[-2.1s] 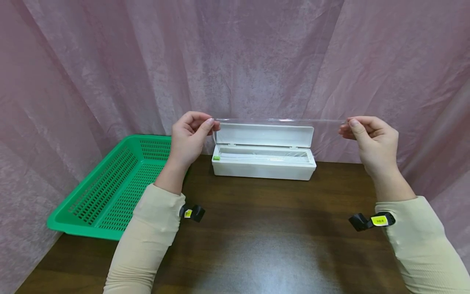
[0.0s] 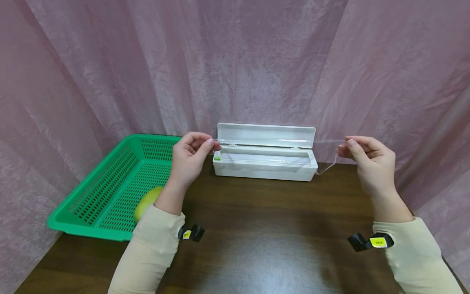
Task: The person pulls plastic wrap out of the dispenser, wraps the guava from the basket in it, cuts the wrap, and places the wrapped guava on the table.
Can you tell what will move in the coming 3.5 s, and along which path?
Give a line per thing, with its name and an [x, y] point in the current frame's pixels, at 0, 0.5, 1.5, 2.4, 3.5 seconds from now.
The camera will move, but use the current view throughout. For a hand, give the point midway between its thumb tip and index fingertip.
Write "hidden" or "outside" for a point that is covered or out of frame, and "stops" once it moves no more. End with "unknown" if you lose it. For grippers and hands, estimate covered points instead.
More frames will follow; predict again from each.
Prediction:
clear plastic wrap sheet: [276, 155] [275, 164] [272, 174] [269, 189] [264, 200]
left hand: [211, 141] [212, 150] [214, 170] [216, 189] [219, 214]
right hand: [343, 141] [339, 149] [331, 169] [321, 194] [311, 222]

